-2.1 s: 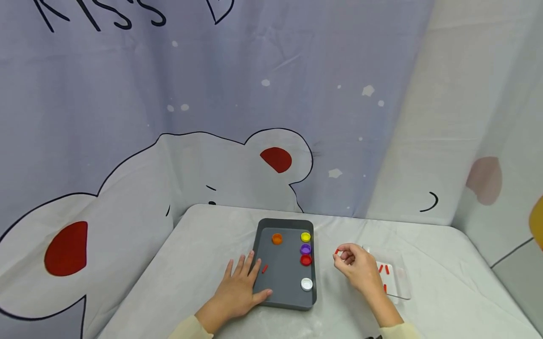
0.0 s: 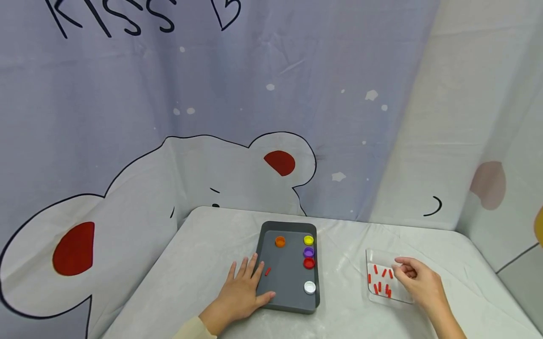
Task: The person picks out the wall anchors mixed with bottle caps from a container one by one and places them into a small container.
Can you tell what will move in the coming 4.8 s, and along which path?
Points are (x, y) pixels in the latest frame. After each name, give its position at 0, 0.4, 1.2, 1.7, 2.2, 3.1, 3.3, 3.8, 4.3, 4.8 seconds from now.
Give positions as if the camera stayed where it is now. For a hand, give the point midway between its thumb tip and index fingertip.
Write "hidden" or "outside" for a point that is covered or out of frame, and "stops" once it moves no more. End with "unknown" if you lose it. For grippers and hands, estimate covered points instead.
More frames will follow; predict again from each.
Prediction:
small red wall anchor: (268, 271) (268, 271) (268, 271) (268, 271) (268, 271) (268, 271) (270, 270) (275, 269) (294, 264) (314, 261)
right hand: (388, 262) (351, 257) (294, 261) (274, 264) (266, 270) (265, 271) (266, 270) (273, 272) (291, 266) (311, 262)

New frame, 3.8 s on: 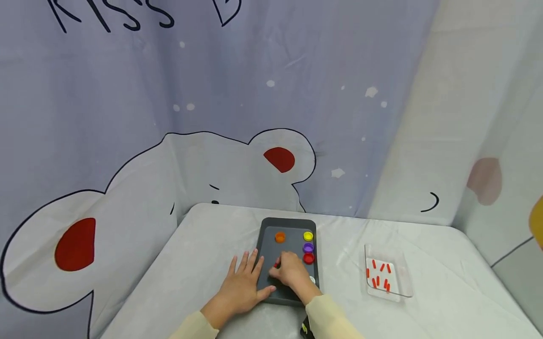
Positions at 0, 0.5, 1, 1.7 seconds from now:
small red wall anchor: (276, 265) (294, 259) (314, 256) (353, 255)
right hand: (273, 267) (291, 261) (311, 258) (349, 256)

